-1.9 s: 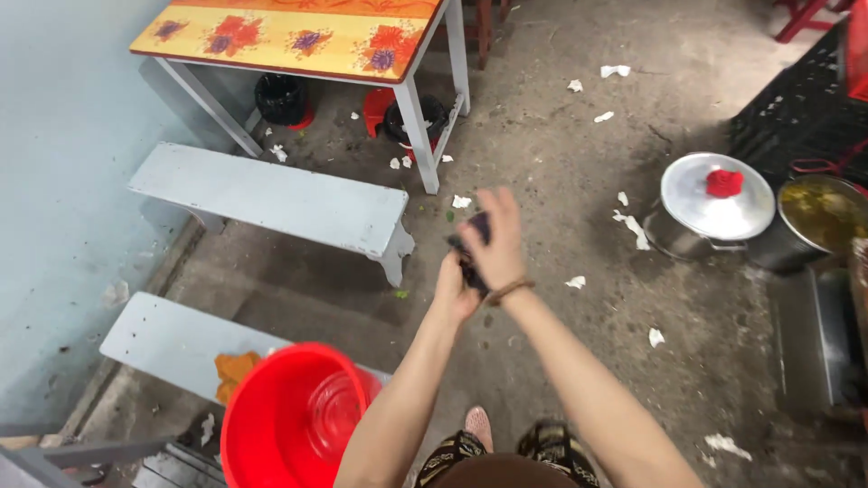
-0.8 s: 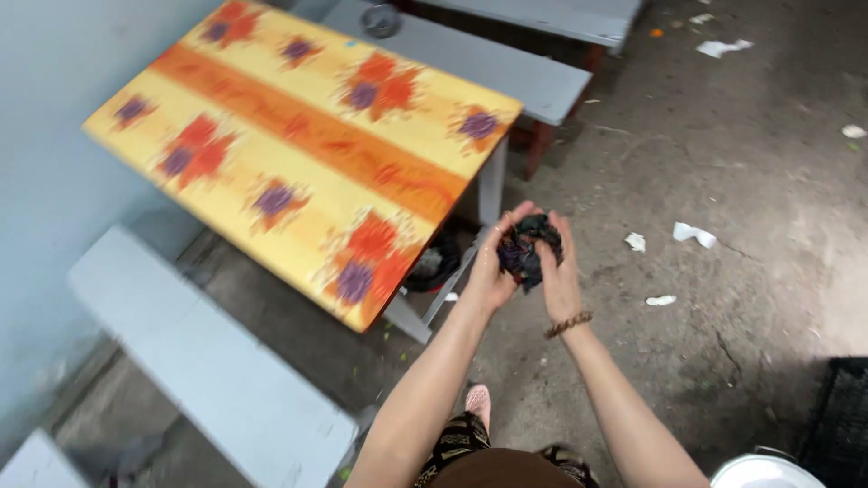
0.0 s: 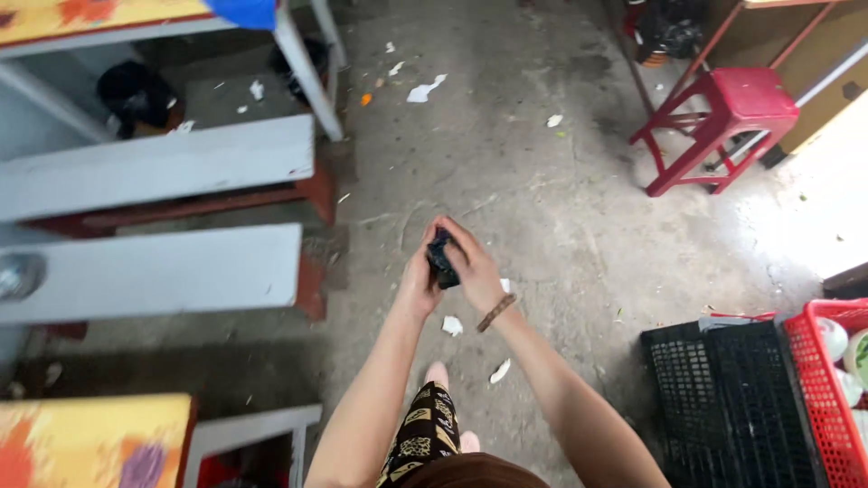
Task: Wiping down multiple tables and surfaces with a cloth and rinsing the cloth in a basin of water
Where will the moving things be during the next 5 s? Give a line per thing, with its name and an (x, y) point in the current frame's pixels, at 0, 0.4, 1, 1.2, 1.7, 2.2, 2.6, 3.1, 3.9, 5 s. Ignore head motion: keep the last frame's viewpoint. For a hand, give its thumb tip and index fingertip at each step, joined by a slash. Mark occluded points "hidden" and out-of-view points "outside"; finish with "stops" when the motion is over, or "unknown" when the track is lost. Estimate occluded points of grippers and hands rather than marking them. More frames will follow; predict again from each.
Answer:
dark plaid wiping cloth: (442, 258) (532, 132) (683, 24) outside outside outside outside outside outside outside
left hand: (432, 224)/(445, 223) (481, 103)/(486, 108) outside/(638, 6) outside outside outside outside outside outside outside
right hand: (447, 246)/(443, 220) (581, 119)/(578, 107) outside/(754, 3) outside outside outside outside outside outside outside

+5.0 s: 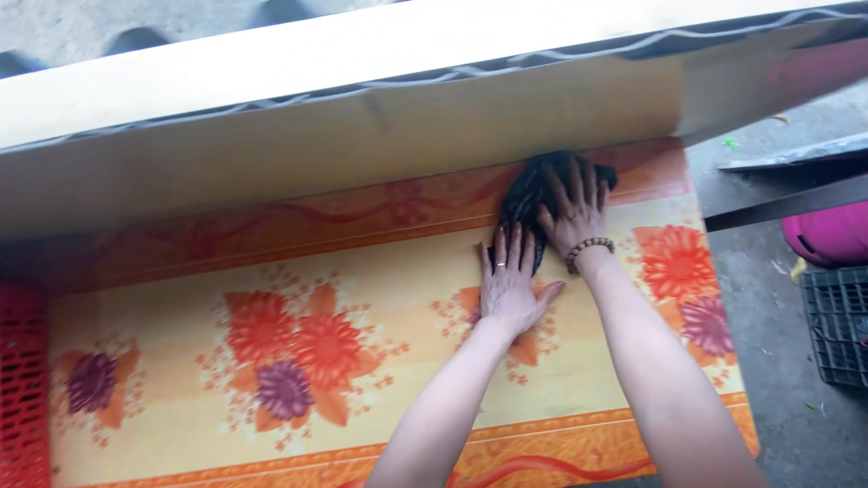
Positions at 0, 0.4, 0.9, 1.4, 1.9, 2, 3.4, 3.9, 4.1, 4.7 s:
dark plaid wiping cloth: (540, 201) (642, 239) (398, 319) (111, 425) (376, 423) (459, 426) (162, 414) (118, 310) (123, 286) (403, 235)
left hand: (563, 286)/(532, 234) (648, 347)/(629, 283) (411, 430)/(393, 377) outside/(117, 468) outside/(364, 464) outside/(437, 458) (236, 478)/(197, 461) (178, 369)/(128, 352) (183, 331)/(133, 315) (430, 324)/(399, 278)
right hand: (540, 209)/(546, 168) (637, 253)/(657, 214) (399, 333)/(393, 292) (127, 453)/(82, 431) (379, 462)/(368, 421) (450, 457)/(459, 416) (175, 442)/(131, 415) (121, 327)/(97, 289) (126, 288)/(87, 258) (408, 248)/(407, 206)

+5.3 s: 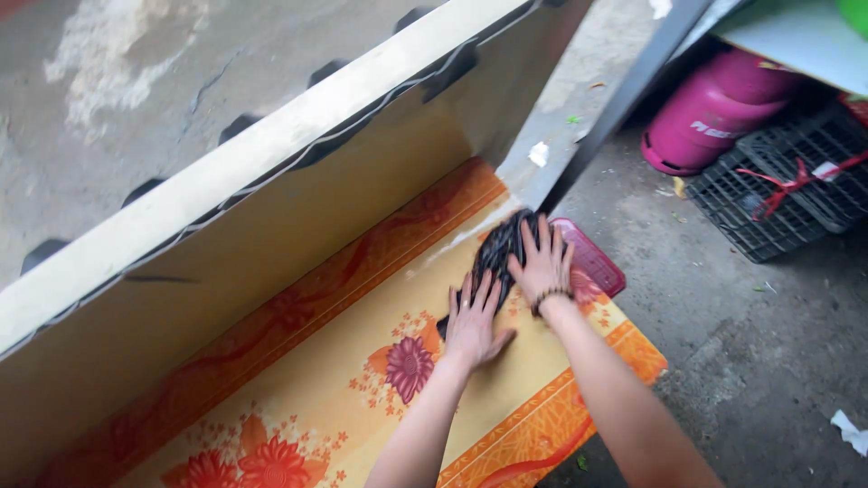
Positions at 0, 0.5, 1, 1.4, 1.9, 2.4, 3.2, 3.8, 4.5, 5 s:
dark plaid wiping cloth: (499, 258) (518, 411) outside outside outside outside outside hidden hidden hidden
left hand: (514, 333)/(500, 281) (479, 455)/(496, 448) outside outside outside outside outside unknown
right hand: (512, 258)/(522, 221) (517, 429)/(519, 402) outside outside outside outside outside unknown

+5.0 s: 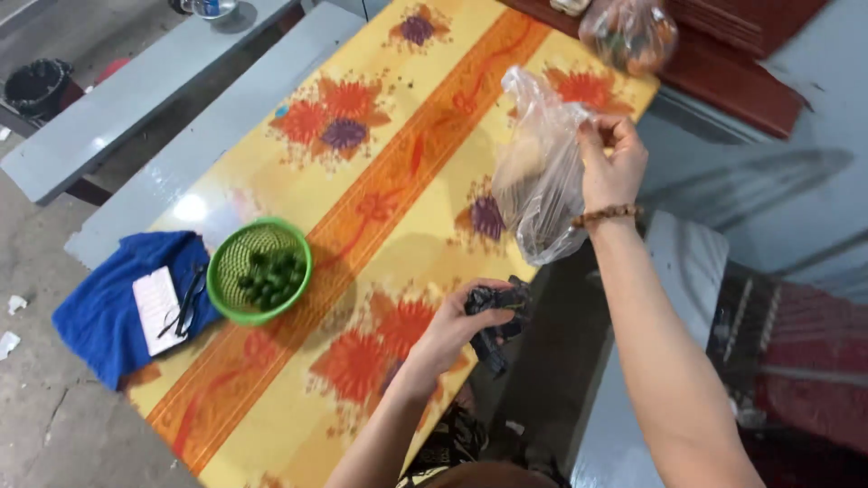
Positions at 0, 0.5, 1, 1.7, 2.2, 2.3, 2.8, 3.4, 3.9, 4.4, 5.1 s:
dark plaid wiping cloth: (496, 314) (492, 160) (496, 39) (489, 63) (418, 186) (402, 220) (363, 277) (450, 165) (454, 144) (379, 224) (294, 322)
clear plastic bag with dark contents: (542, 176) outside outside outside stops
green basket of limes: (260, 270) (260, 270) (260, 270) (260, 270) (260, 270) (260, 270) (299, 261) (498, 73) (539, 27) stops
blue towel with phone and glasses: (136, 305) (136, 305) (136, 305) (136, 305) (136, 305) (136, 305) (136, 305) (136, 305) (136, 305) (136, 305) (163, 295)
left hand: (516, 317)/(508, 289) (499, 145)/(490, 139) (499, 32)/(486, 34) (487, 54)/(474, 59) (417, 173)/(396, 177) (402, 206)/(381, 210) (364, 258)/(346, 258) (452, 151)/(441, 149) (451, 132)/(432, 134) (366, 212)/(350, 220) (272, 325)/(266, 325)
right hand: (585, 121)/(589, 129) outside outside outside (368, 188)/(361, 189) (341, 231)/(336, 232) (340, 250)/(351, 250) (518, 102)/(523, 110) (509, 75)/(512, 88) (348, 194)/(348, 194) (234, 291)/(238, 290)

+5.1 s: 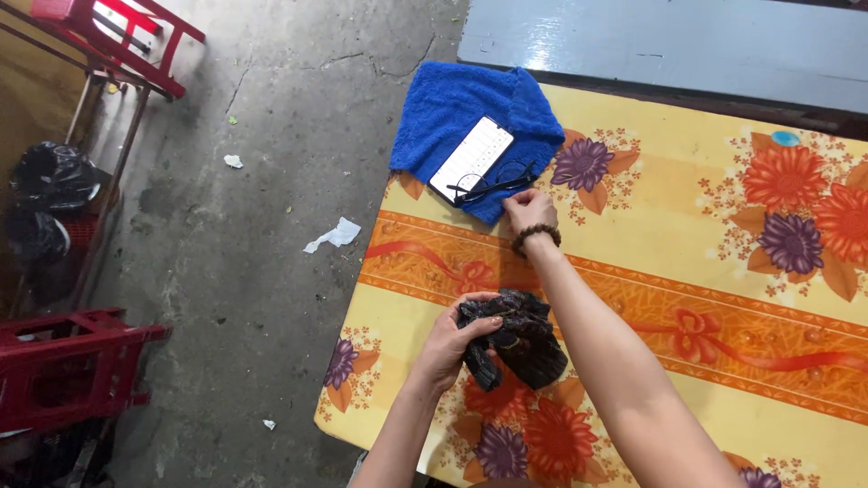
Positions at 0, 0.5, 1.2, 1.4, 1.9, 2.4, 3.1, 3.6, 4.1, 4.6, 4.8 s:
dark plaid wiping cloth: (513, 338) (504, 333) (571, 341) (659, 362) outside outside (840, 440) (676, 370) outside (820, 476) outside
blue towel with phone and glasses: (475, 138) (475, 135) (555, 185) (639, 202) outside outside outside stops
left hand: (502, 321)/(495, 297) (499, 317)/(493, 295) (584, 338)/(579, 314) (675, 359)/(665, 332) outside outside outside (670, 427)/(653, 385) (704, 453)/(697, 419) (750, 475)/(745, 447) outside/(762, 475)
right hand: (507, 201)/(509, 201) (491, 209)/(497, 209) (675, 215)/(670, 219) (789, 228)/(785, 232) outside outside outside (623, 377)/(640, 346) outside (763, 485)/(802, 460) outside

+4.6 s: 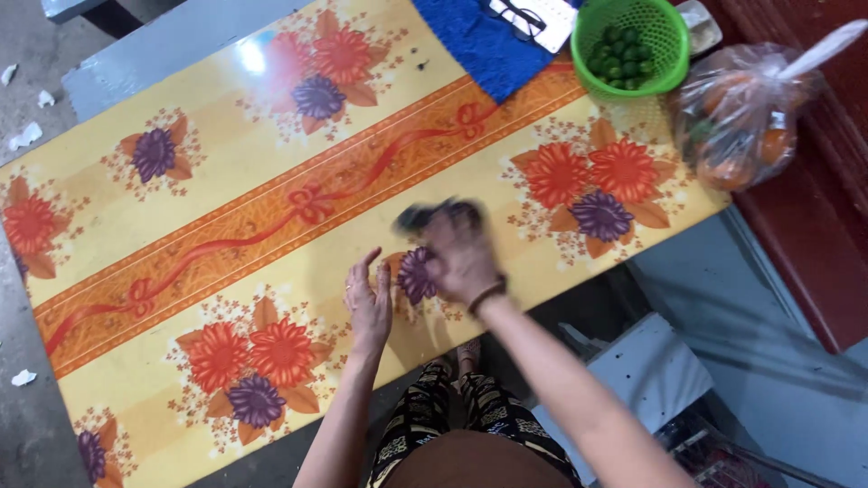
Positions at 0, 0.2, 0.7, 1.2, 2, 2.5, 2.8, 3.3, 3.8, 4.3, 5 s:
dark plaid wiping cloth: (445, 226) (591, 189) (495, 162) (253, 186) (402, 76) (204, 130) (353, 21) (294, 155) (280, 92) (56, 228) (190, 310)
left hand: (385, 265)/(381, 250) (418, 271)/(415, 257) (335, 295)/(330, 281) (235, 288)/(216, 273) (276, 223)/(254, 203) (275, 230)/(251, 208) (275, 226)/(251, 205) (266, 226)/(238, 204) (122, 302)/(91, 285) (128, 305)/(102, 289) (158, 300)/(137, 289)
right hand: (428, 262)/(426, 227) (555, 208)/(570, 177) (465, 183)/(478, 152) (246, 201)/(204, 183) (377, 77)/(379, 39) (199, 139)/(162, 118) (340, 13)/outside (285, 161)/(268, 131) (265, 84)/(259, 61) (61, 232)/(28, 217) (186, 322)/(164, 296)

